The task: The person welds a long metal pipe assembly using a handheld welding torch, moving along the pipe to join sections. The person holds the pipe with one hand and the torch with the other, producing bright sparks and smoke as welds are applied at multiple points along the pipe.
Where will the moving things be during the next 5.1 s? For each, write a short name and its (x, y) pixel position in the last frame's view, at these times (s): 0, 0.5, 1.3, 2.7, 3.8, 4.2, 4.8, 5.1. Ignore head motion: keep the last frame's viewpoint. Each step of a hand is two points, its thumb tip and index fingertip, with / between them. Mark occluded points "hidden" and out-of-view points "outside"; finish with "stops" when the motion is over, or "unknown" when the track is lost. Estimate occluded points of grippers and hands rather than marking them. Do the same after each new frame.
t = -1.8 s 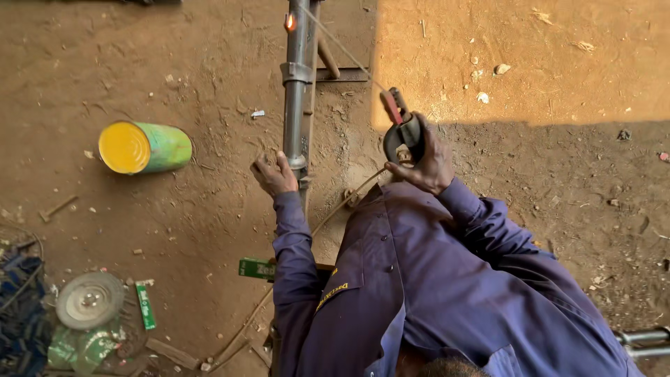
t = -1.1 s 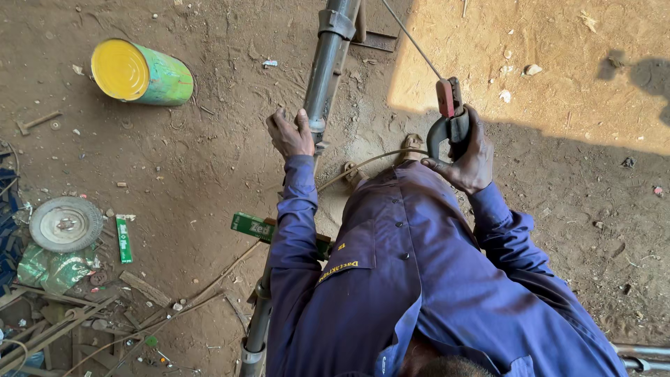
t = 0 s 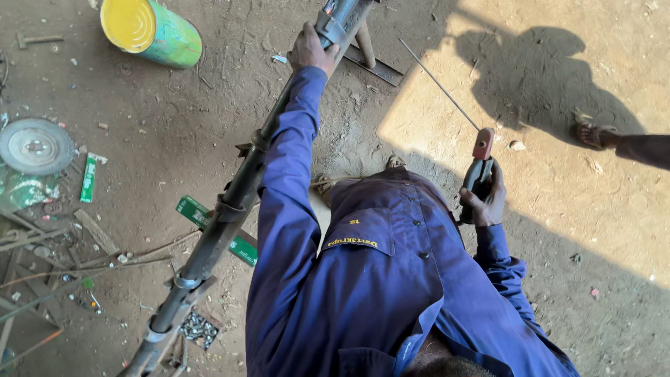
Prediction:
red and black welding electrode holder: (478, 173) (513, 148) (494, 155) (548, 114) (536, 123) (536, 126) (539, 128) (549, 124)
long steel pipe with collars: (246, 183) (243, 227) (251, 226) (268, 236) hidden hidden hidden (318, 157)
left hand: (338, 46)/(310, 24) (279, 116)/(252, 109) (318, 147)/(288, 123) (327, 161)/(296, 133) unknown
right hand: (461, 190)/(491, 158) (504, 181)/(510, 133) (488, 189)/(495, 137) (556, 155)/(535, 95) (545, 162)/(527, 97) (547, 166)/(528, 101) (548, 165)/(527, 103) (562, 160)/(539, 95)

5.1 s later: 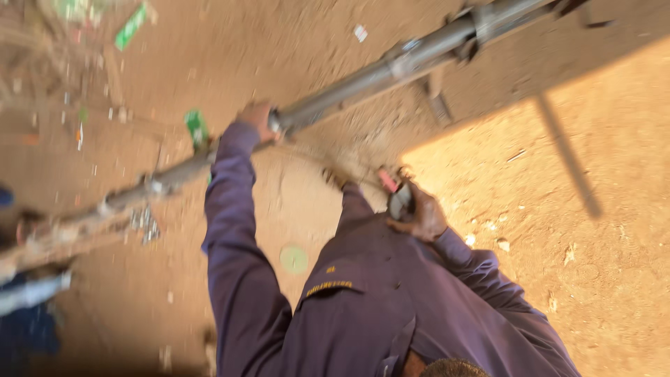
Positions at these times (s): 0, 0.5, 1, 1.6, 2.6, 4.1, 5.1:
red and black welding electrode holder: (397, 196) (403, 197) (402, 200) (403, 199) (445, 209) (359, 239) (435, 215)
long steel pipe with collars: (267, 126) (277, 125) (274, 126) (273, 128) (227, 153) (318, 76) (284, 120)
left hand: (279, 137)/(276, 111) (283, 137)/(279, 109) (284, 140)/(277, 112) (285, 137)/(280, 112) (292, 137)/(285, 105) (267, 131)/(264, 101) (276, 138)/(266, 96)
right hand: (390, 222)/(404, 174) (397, 226)/(410, 178) (395, 228)/(408, 181) (396, 228)/(410, 181) (433, 234)/(441, 192) (329, 245)/(377, 229) (401, 215)/(456, 210)

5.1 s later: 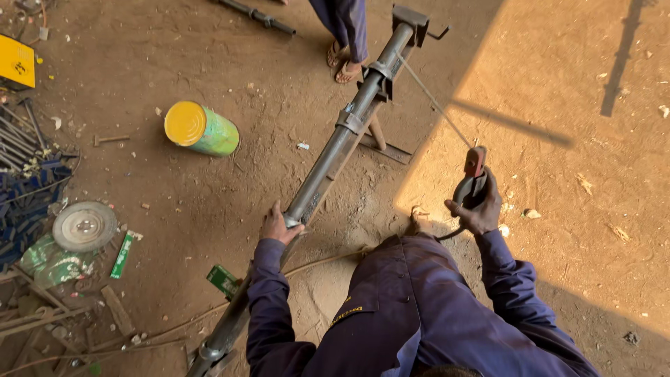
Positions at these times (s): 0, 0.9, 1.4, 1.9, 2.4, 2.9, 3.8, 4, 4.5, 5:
red and black welding electrode holder: (471, 182) (436, 132) (460, 98) (424, 160) (405, 162) (443, 94) (457, 77) (446, 102) (440, 151) (404, 64)
long steel pipe with collars: (298, 213) (322, 178) stops
welding cable: (319, 262) (351, 230) (358, 226) (338, 255) (343, 246) (351, 223) (391, 237) (392, 248) (394, 278) (405, 244)
left hand: (302, 225)/(276, 198) (423, 201)/(405, 176) (406, 228)/(396, 211) (380, 253)/(374, 240) (380, 241)/(372, 226) (395, 216)/(386, 200) (429, 211)/(408, 197) (429, 229)/(409, 213) (424, 255)/(406, 242) (419, 212)/(397, 211)
right hand: (446, 202)/(483, 167) (439, 160)/(433, 117) (481, 116)/(442, 94) (426, 193)/(421, 140) (414, 192)/(401, 143) (453, 125)/(441, 77) (470, 106)/(453, 57) (464, 127)/(436, 90) (459, 178)/(428, 135) (425, 87)/(398, 65)

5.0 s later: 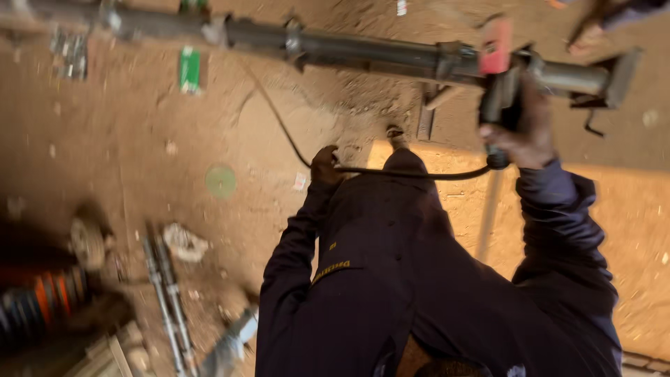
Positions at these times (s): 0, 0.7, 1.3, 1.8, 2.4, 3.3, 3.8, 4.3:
red and black welding electrode holder: (498, 89) outside outside outside outside outside (548, 7) (448, 122)
welding cable: (309, 165) (379, 148) (382, 145) (379, 148) (384, 142) (387, 142) (354, 161) (281, 182)
left hand: (345, 168)/(337, 146) (406, 141)/(395, 117) (404, 142)/(397, 114) (405, 144)/(394, 116) (411, 133)/(400, 111) (419, 136)/(412, 116) (392, 159)/(373, 133) (310, 186)/(300, 160)
right hand: (470, 129)/(498, 80) outside outside outside outside outside (529, 28)/outside (418, 149)/(457, 105)

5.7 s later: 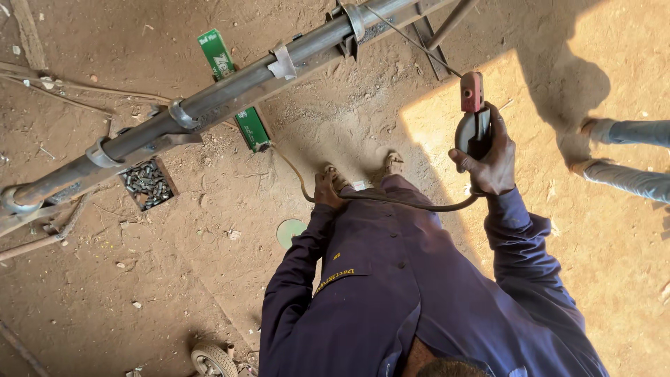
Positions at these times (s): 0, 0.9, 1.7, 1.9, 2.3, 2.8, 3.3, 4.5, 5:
red and black welding electrode holder: (473, 124) (466, 115) (460, 115) (460, 115) (464, 116) (469, 125) (510, 137) (509, 210) (478, 157)
welding cable: (319, 199) (323, 202) (314, 199) (314, 200) (316, 198) (313, 197) (324, 202) (342, 232) (327, 200)
left hand: (356, 195)/(332, 172) (355, 188)/(340, 170) (355, 188)/(338, 170) (349, 181)/(341, 167) (346, 187)/(337, 167) (351, 190)/(338, 167) (352, 194)/(350, 187) (370, 228)/(362, 205) (342, 201)/(334, 179)
right hand: (451, 154)/(486, 107) (447, 146)/(476, 100) (441, 143)/(473, 101) (443, 143)/(474, 100) (447, 142)/(472, 103) (450, 142)/(460, 115) (490, 151)/(507, 120) (486, 229)/(518, 194) (450, 184)/(490, 142)

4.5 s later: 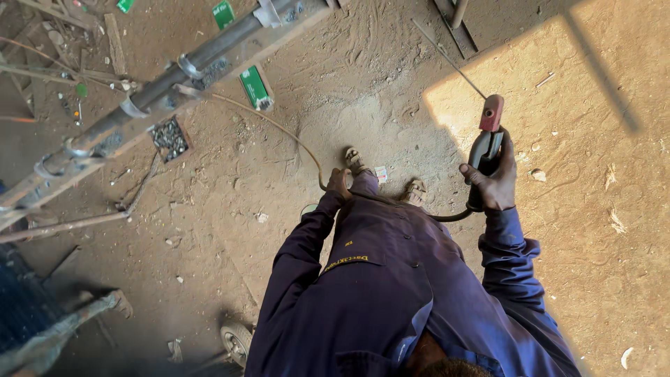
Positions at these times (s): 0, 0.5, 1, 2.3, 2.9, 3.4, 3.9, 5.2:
red and black welding electrode holder: (486, 147) (436, 79) (430, 13) outside (394, 33) (367, 66) (382, 97) (304, 139)
long steel pipe with collars: (183, 71) (183, 71) (183, 71) outside (152, 13) stops
welding cable: (330, 188) (316, 155) (323, 124) (270, 73) stops
small metal lug: hidden hidden hidden hidden hidden hidden (191, 100) outside
left hand: (360, 187)/(352, 163) (334, 161)/(327, 139) (347, 126)/(332, 110) (281, 11)/outside (183, 122)/(175, 113) (174, 110)/(164, 100) (198, 99)/(195, 94) outside
right hand: (460, 168)/(499, 130) (406, 108)/(452, 64) (411, 52)/(437, 1) outside (369, 62)/(420, 11) (343, 91)/(380, 48) (350, 116)/(397, 88) (274, 147)/(323, 136)

